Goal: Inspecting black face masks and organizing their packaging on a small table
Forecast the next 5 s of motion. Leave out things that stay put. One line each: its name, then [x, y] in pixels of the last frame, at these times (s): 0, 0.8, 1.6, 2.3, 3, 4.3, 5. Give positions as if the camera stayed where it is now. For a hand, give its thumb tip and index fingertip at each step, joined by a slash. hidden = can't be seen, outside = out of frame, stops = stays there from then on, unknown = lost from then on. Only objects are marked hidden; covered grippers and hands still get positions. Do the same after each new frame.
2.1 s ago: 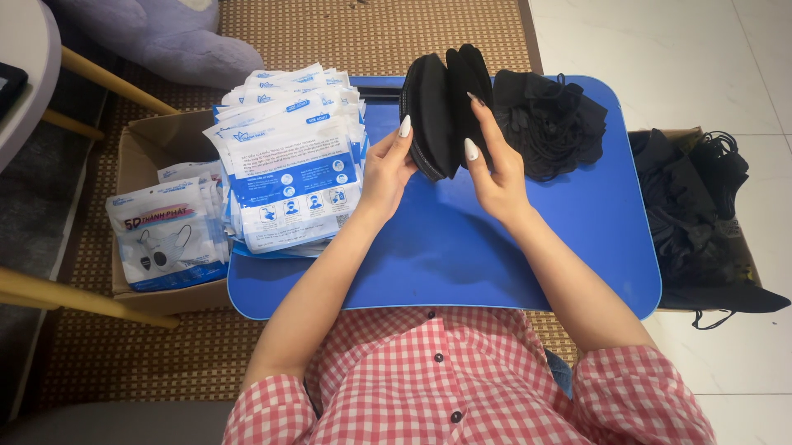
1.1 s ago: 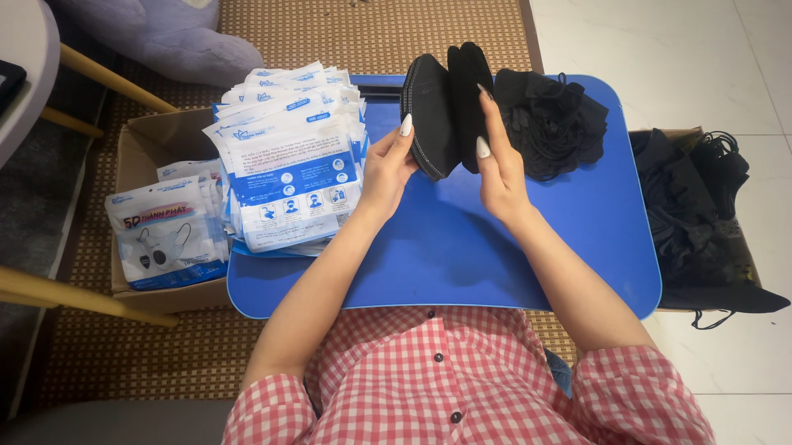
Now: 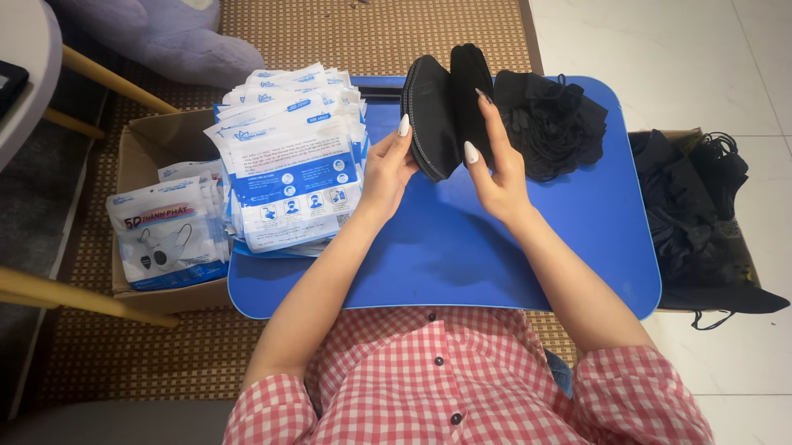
thick stack of black face masks: [453, 110] [452, 110] [453, 109] [453, 110] [455, 108] [462, 104] [459, 84]
thin stack of black face masks: hidden hidden hidden hidden hidden [426, 116] [447, 183]
left hand: [407, 127]/[427, 118] [408, 127]/[427, 118] [404, 127]/[428, 122] [403, 126]/[427, 123] [404, 127]/[427, 124] [424, 134]/[422, 132] [444, 150]/[437, 118]
right hand: [470, 146]/[484, 100] [478, 146]/[478, 106] [484, 149]/[470, 114] [461, 152]/[471, 107] [479, 143]/[488, 97] [463, 148]/[491, 95] [487, 135]/[475, 108]

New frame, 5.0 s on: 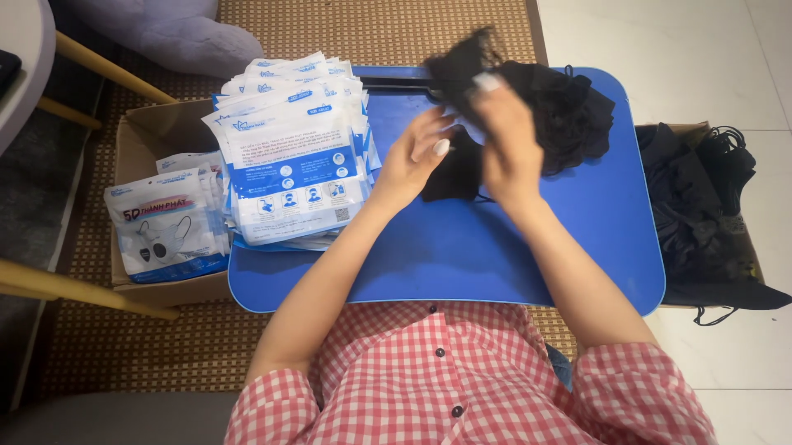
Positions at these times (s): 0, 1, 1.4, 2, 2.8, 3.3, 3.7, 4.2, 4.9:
thick stack of black face masks: [464, 74] [441, 125] [449, 121] [443, 102] [456, 137] [414, 100] [445, 106] [444, 120] [449, 115]
left hand: [448, 142]/[440, 110] [415, 151]/[410, 115] [417, 144]/[402, 109] [413, 124]/[409, 99] [447, 153]/[446, 126] [407, 112]/[407, 96] [421, 135]/[408, 101] [412, 152]/[411, 118] [415, 144]/[417, 113]
right hand: [493, 127]/[481, 99] [462, 146]/[465, 124] [462, 142]/[469, 126] [476, 131]/[482, 100] [451, 142]/[466, 105] [471, 124]/[488, 105] [467, 134]/[474, 117] [461, 146]/[472, 115] [464, 141]/[472, 120]

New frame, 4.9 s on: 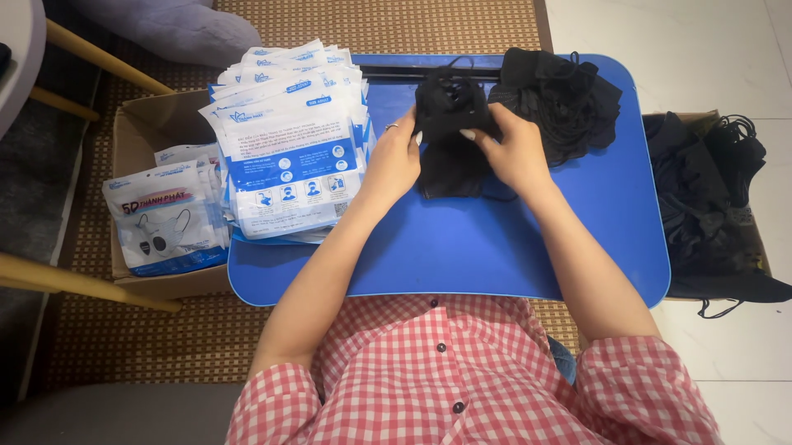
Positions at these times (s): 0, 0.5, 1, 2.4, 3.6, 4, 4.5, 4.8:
thick stack of black face masks: [450, 106] [447, 86] [444, 97] [446, 97] [456, 87] stops
left hand: [415, 137]/[417, 104] [425, 114]/[431, 102] [433, 118]/[435, 123] [424, 112]/[429, 115] [417, 109]/[420, 128] [416, 109]/[423, 125] [416, 108]/[421, 127] [422, 112]/[426, 120]
right hand: [466, 133]/[474, 111] [477, 111]/[472, 99] [442, 145]/[462, 88] [490, 116]/[490, 74] [446, 150]/[485, 77] [491, 122]/[508, 74] [496, 120]/[509, 73] [474, 129]/[491, 78]

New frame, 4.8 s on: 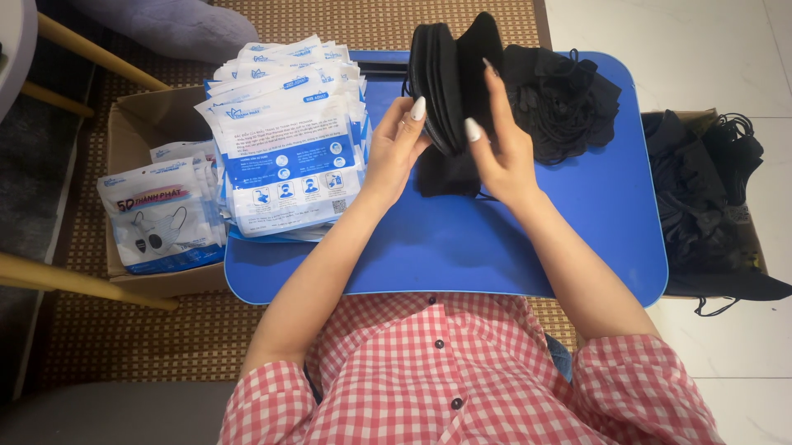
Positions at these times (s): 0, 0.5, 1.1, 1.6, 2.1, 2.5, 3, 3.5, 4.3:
left hand: [422, 108]/[426, 116] [435, 117]/[432, 111] [428, 110]/[431, 110] [426, 110]/[430, 109] [427, 110]/[432, 106] [425, 109]/[430, 108] [425, 109]/[430, 107] [426, 111]/[431, 107] [431, 114]/[433, 107]
right hand: [474, 125]/[491, 73] [449, 139]/[480, 74] [488, 117]/[508, 69] [478, 120]/[497, 68] [451, 140]/[494, 68] [493, 118]/[504, 68] [449, 141]/[489, 72] [487, 121]/[490, 77] [447, 144]/[478, 78]

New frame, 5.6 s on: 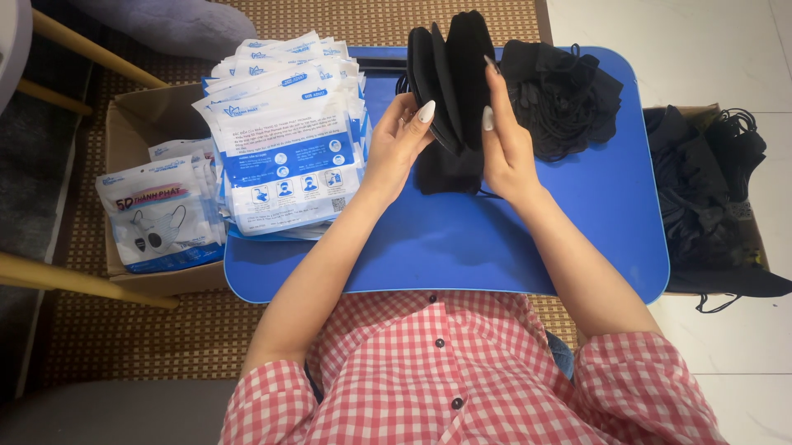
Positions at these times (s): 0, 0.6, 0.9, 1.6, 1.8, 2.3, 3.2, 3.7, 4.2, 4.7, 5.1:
thick stack of black face masks: [453, 82] [452, 82] [451, 83] [447, 83] [425, 90] [442, 112] [448, 95] [456, 113] [447, 84] [453, 106] [455, 98]
left hand: [429, 108]/[434, 103] [429, 109]/[433, 106] [430, 112]/[434, 102] [432, 112]/[435, 102] [425, 109]/[421, 89] [442, 124]/[438, 101] [432, 112]/[413, 73] [424, 144]/[425, 116] [418, 104]/[412, 79] [423, 111]/[424, 96] [402, 103]/[402, 87]
right hand: [488, 117]/[492, 71] [477, 120]/[488, 72] [458, 133]/[474, 80] [455, 137]/[468, 80] [446, 144]/[465, 79] [454, 129]/[473, 83] [468, 109]/[475, 104] [460, 135]/[472, 115] [465, 103]/[466, 86] [472, 116]/[467, 96] [462, 133]/[460, 94]

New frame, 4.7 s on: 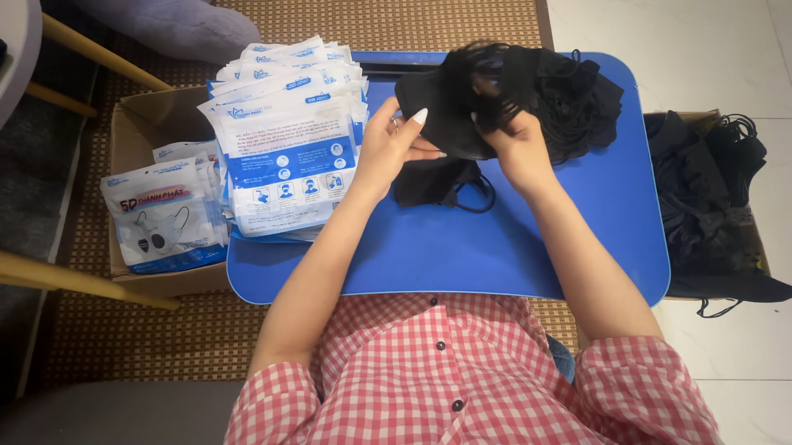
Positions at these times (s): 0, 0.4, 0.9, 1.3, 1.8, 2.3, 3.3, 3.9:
thick stack of black face masks: [455, 109] [457, 101] [489, 83] [493, 74] [521, 58] [493, 75] [523, 58] [453, 103]
white and blue mask pouch: [287, 159] [287, 159] [298, 159] [324, 145] [387, 71] [410, 92] [427, 102] [410, 76]
left hand: [425, 114]/[427, 99] [405, 106]/[405, 90] [294, 138]/[288, 118] [281, 108]/[280, 101] [378, 126]/[388, 128] [428, 134]/[449, 138] [423, 147]/[426, 142] [400, 106]/[404, 102]
right hand: [474, 119]/[470, 100] [464, 136]/[462, 97] [478, 102]/[479, 97] [484, 97]/[488, 91] [512, 88]/[530, 88] [485, 97]/[519, 92] [519, 77]/[507, 81] [464, 137]/[465, 97]

